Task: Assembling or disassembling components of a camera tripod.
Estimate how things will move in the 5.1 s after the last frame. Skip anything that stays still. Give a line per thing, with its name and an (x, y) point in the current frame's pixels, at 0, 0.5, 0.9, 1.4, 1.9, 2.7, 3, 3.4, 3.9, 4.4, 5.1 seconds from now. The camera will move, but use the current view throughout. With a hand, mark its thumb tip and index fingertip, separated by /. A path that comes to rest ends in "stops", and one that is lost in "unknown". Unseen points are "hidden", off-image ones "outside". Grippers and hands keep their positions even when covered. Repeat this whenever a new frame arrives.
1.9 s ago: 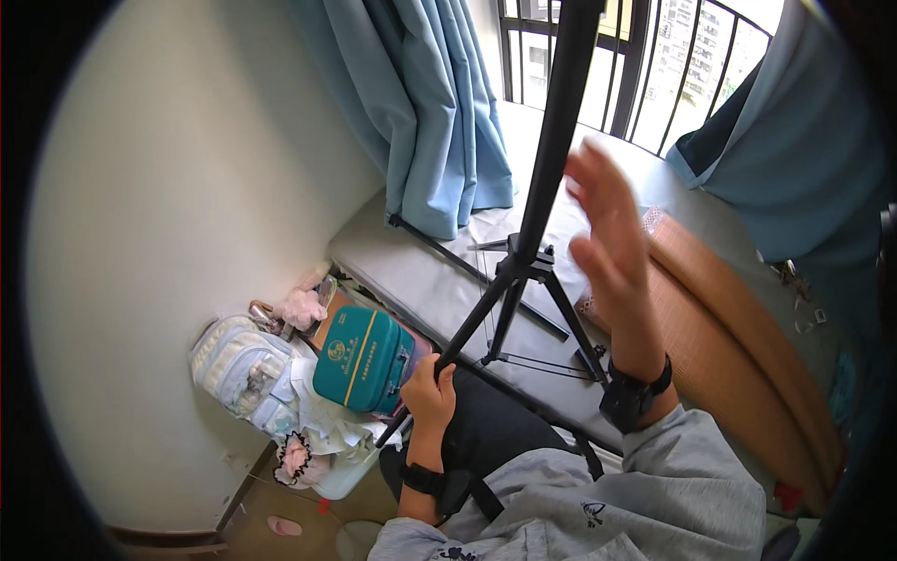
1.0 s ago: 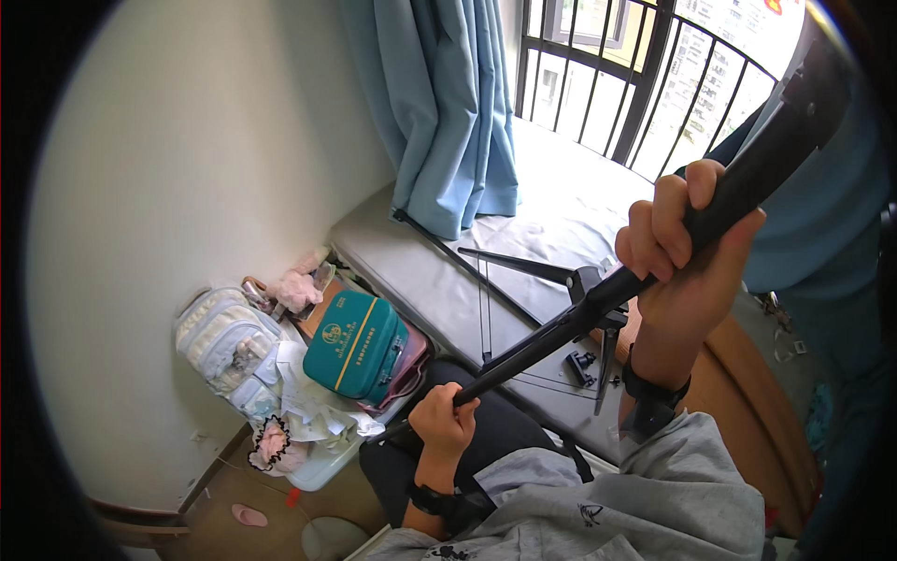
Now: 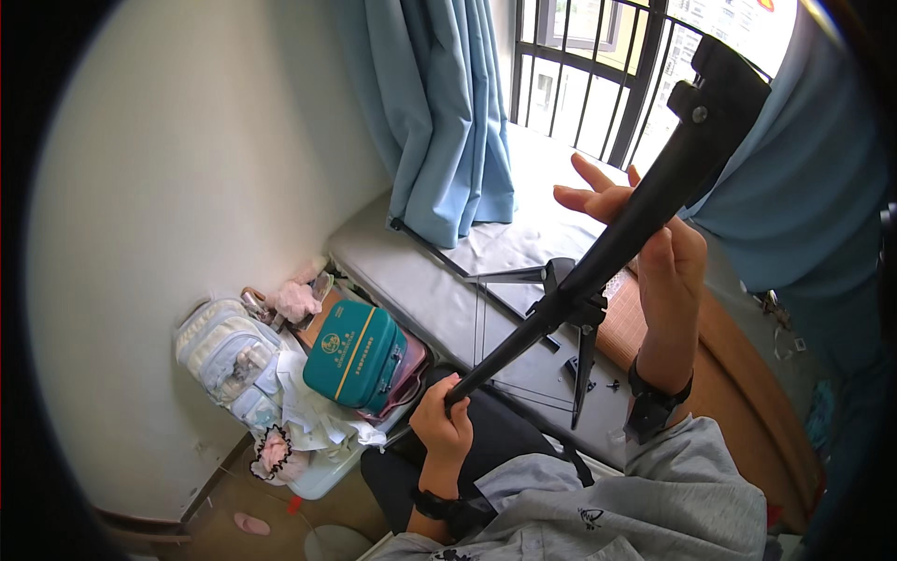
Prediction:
black folding tripod stand: (572, 297) (516, 279) (478, 341) (459, 362) (456, 367) (453, 383) (453, 385) (454, 385) (466, 390) (473, 388) (463, 395)
left hand: (463, 391)/(453, 384) (449, 372)/(454, 364) (486, 387)/(461, 371) (462, 388)/(444, 385) (458, 400)/(447, 389) (455, 412)/(441, 407) (459, 415)/(445, 408) (457, 414)/(443, 407) (467, 418)/(454, 410) (467, 417)/(456, 412) (472, 429)/(456, 417)
right hand: (664, 241)/(584, 205) (569, 280)/(548, 248) (506, 354)/(497, 327) (482, 376)/(474, 351) (482, 385)/(474, 358) (476, 404)/(467, 378) (481, 400)/(470, 385) (488, 400)/(475, 383) (498, 404)/(490, 372) (506, 400)/(500, 358) (496, 407)/(491, 369)

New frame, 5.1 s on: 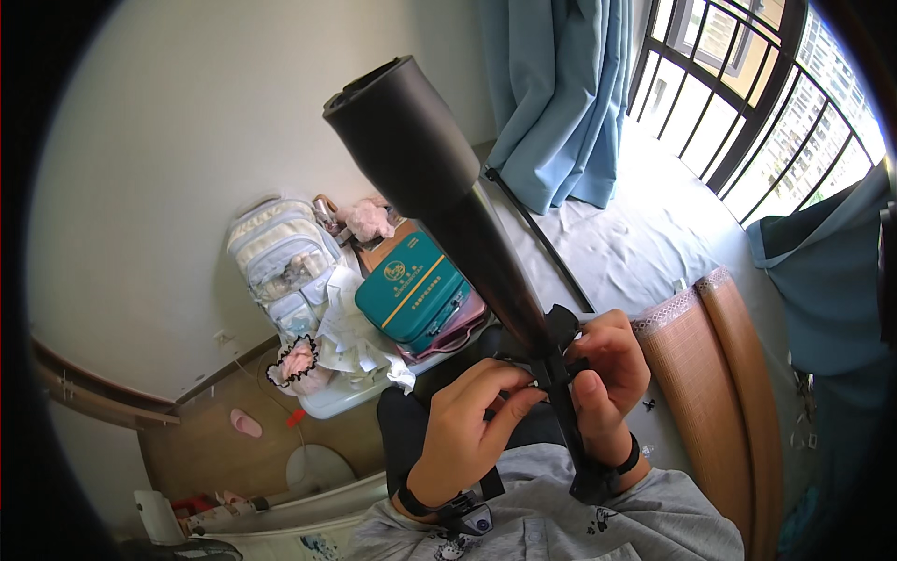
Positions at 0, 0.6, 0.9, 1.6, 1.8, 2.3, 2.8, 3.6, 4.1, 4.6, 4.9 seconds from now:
black folding tripod stand: (544, 358) (540, 369) (524, 371) (485, 377) (475, 378) (470, 382) (485, 378) (477, 397) (516, 373) (584, 302) (579, 295)
left hand: (537, 396)/(527, 379) (519, 396)/(517, 387) (501, 402)/(501, 397) (479, 413)/(463, 396) (472, 416)/(461, 398) (466, 422)/(456, 403) (475, 421)/(457, 406) (470, 429)/(456, 414) (491, 412)/(462, 385) (527, 365)/(513, 370) (522, 353)/(510, 362)
right hand: (575, 380)/(583, 339) (572, 393)/(576, 348) (564, 403)/(560, 356) (523, 400)/(527, 360) (509, 401)/(518, 366) (505, 405)/(516, 368) (530, 398)/(535, 371) (509, 418)/(514, 395) (529, 442)/(543, 399) (602, 361)/(612, 330) (598, 357)/(609, 324)

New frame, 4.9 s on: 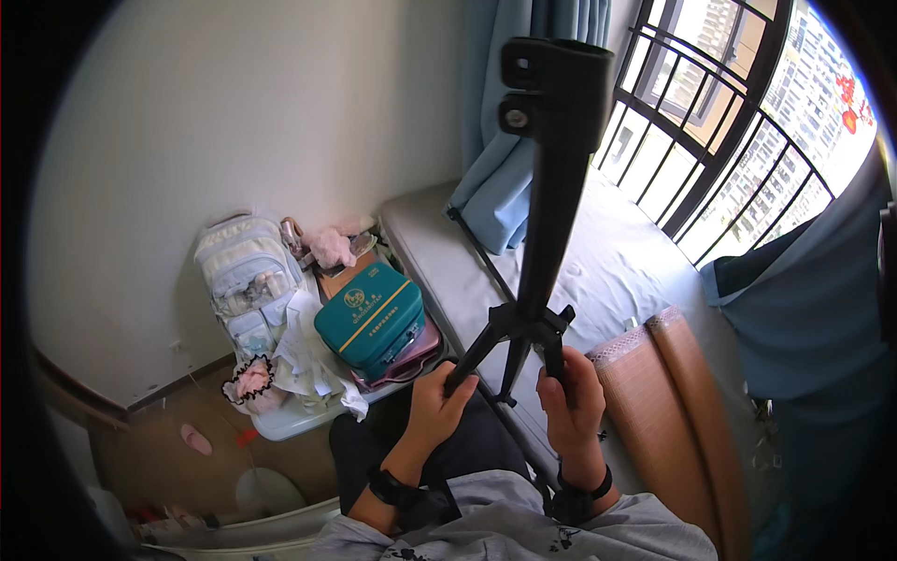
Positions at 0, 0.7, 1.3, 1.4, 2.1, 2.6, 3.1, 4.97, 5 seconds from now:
black folding tripod stand: (528, 324) (532, 303) (548, 299) (566, 274) (571, 255) (549, 249) (542, 253) (553, 244) (550, 246)
left hand: (475, 377)/(463, 386) (476, 373)/(465, 377) (463, 366)/(442, 362) (486, 390)/(461, 374) (503, 375)/(488, 377) (498, 377)/(483, 380) (499, 385)/(487, 386) (516, 401)/(505, 395) (514, 400)/(503, 394)
right hand: (546, 379)/(557, 349) (535, 360)/(543, 316) (538, 354)/(532, 317) (546, 340)/(539, 303) (565, 335)/(564, 286) (557, 311)/(562, 322) (555, 310)/(560, 321) (573, 287)/(573, 299) (571, 288)/(572, 300)

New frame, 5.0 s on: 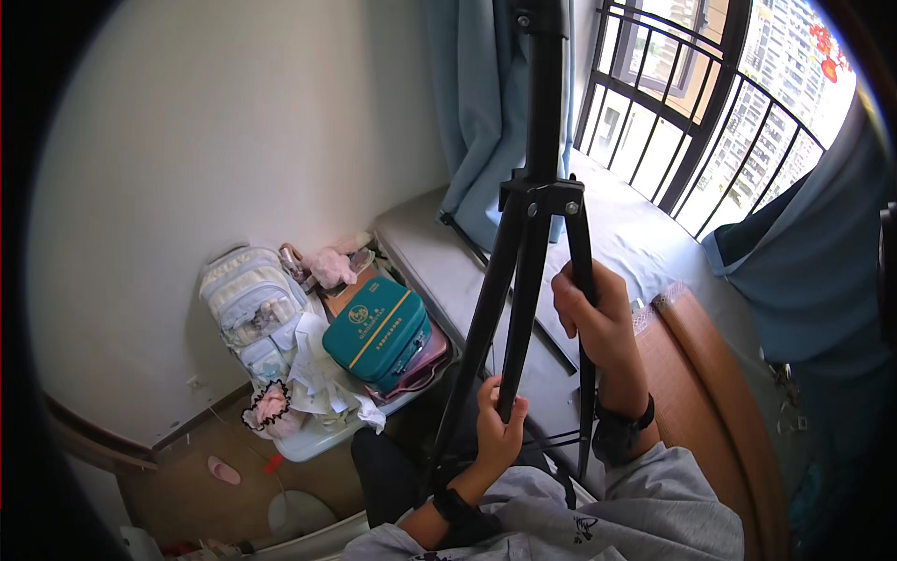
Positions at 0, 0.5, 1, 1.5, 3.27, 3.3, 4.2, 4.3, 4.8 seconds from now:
black folding tripod stand: (534, 241) (552, 232) (555, 230) (562, 230) (549, 253) (550, 253) (441, 260) (425, 258) (396, 260)
left hand: (521, 397)/(510, 392) (536, 386)/(523, 379) (544, 391)/(530, 384) (547, 396)/(535, 392) (532, 418)/(506, 302) (533, 415)/(504, 302) (477, 354)/(432, 290) (476, 354)/(428, 286) (466, 353)/(430, 306)
right hand: (554, 282)/(558, 292) (580, 255)/(579, 276) (587, 251)/(580, 272) (589, 244)/(583, 269) (575, 258)/(567, 261) (581, 256)/(574, 253) (491, 383)/(497, 320) (476, 386)/(484, 313) (458, 409)/(470, 298)

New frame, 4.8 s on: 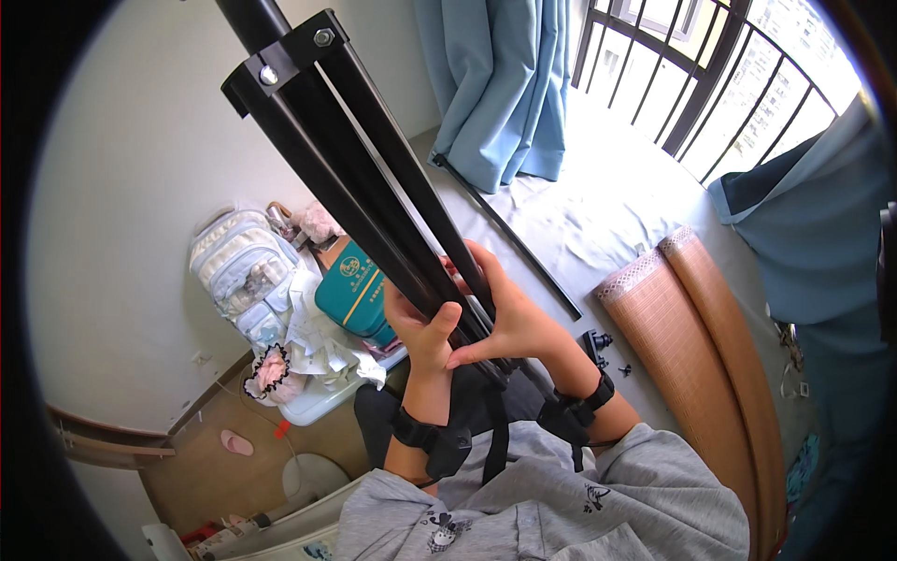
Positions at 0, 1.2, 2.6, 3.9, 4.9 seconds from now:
black folding tripod stand: (378, 203) (617, 258) (586, 215) stops
black extension pole: (510, 236) (510, 236) (500, 220) (406, 381) (413, 403)
black phone clamp: (591, 349) (591, 349) (591, 349) (591, 349) (631, 371)
left hand: (457, 304)/(416, 251) (464, 327)/(463, 317) (454, 332)/(460, 332) (297, 345)/(304, 368) (306, 368)/(310, 387)
right hand: (452, 367)/(461, 241) (612, 247)/(627, 230) (544, 311)/(551, 306) (578, 394)/(585, 389) (631, 388)/(641, 381)

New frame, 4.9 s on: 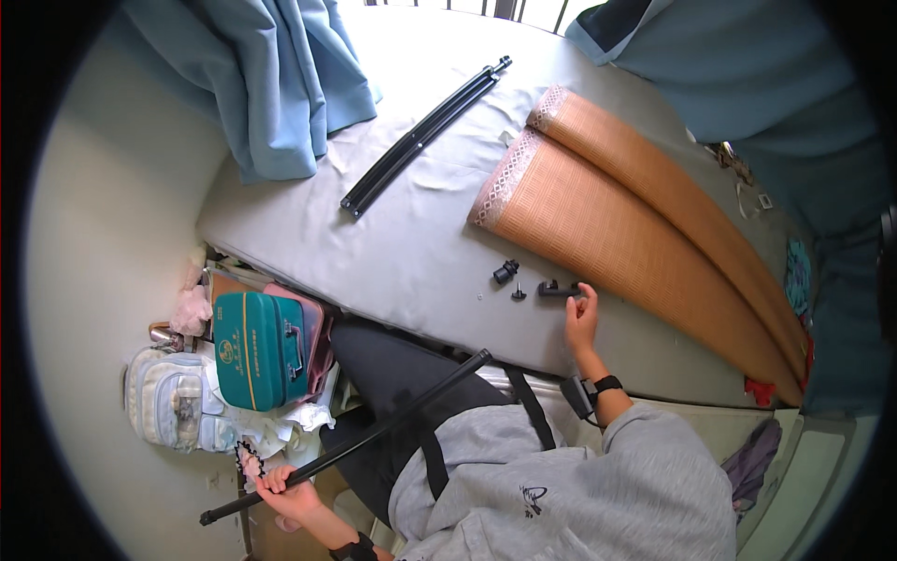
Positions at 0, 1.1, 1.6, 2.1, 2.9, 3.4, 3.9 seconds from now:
black folding tripod stand: (421, 135) (422, 133) (435, 144) (466, 167) (496, 234) (612, 289) (594, 295)
black extension pole: (357, 440) (363, 469) (356, 486) (359, 469) (366, 461) (329, 408) (351, 416)
left hand: (254, 475)/(268, 489) (248, 489)/(262, 502) (243, 491)/(257, 503) (247, 484)/(261, 495) (266, 478)/(279, 489) (255, 474)/(268, 481) (277, 470)/(289, 477)
right hand: (570, 298)/(579, 285) (382, 174)/(410, 185) (414, 184)/(416, 189) (473, 194)/(453, 207) (617, 319)/(615, 282) (712, 355)/(716, 330) (639, 319)/(652, 288)

